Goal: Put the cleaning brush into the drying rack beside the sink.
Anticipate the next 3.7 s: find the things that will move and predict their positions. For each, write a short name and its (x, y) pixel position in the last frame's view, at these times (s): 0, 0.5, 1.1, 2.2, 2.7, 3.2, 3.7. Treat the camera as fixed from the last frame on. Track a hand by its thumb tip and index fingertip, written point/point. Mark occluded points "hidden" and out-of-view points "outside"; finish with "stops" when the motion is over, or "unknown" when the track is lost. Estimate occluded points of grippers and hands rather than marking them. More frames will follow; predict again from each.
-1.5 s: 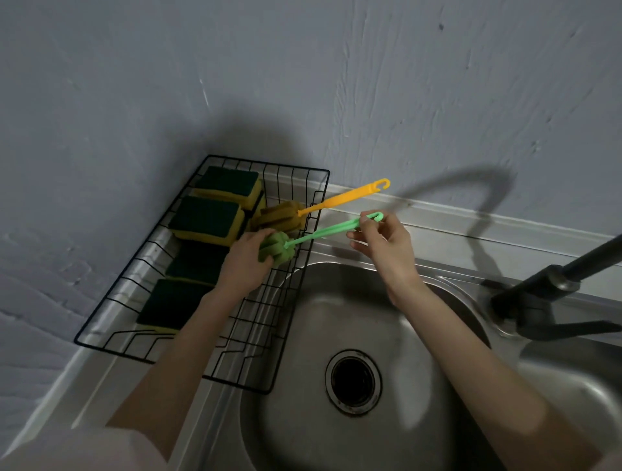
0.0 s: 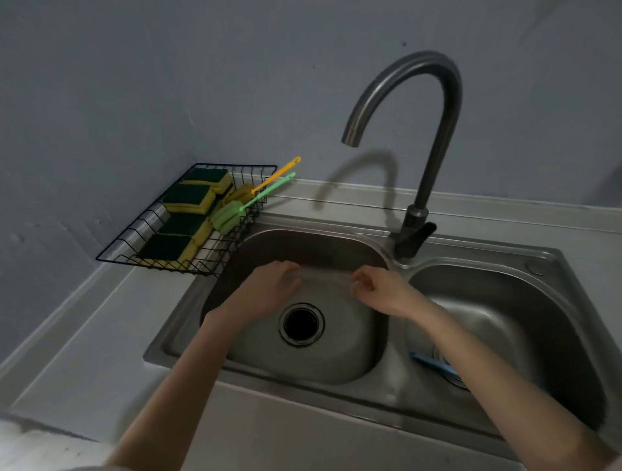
blue sponge cleaning brush: (455, 371) (455, 371) (447, 381) (409, 308) (342, 273) (271, 232) (263, 231)
left hand: (303, 279)/(303, 264) (425, 334)/(419, 330) (492, 388)/(482, 396) (469, 346)/(452, 323) (347, 305)/(341, 281) (220, 247)/(223, 220) (210, 227)/(219, 210)
right hand: (354, 287)/(350, 280) (463, 334)/(451, 328) (509, 394)/(489, 359) (461, 339)/(449, 314) (358, 263)/(351, 256) (264, 186)/(255, 188) (260, 179)/(256, 180)

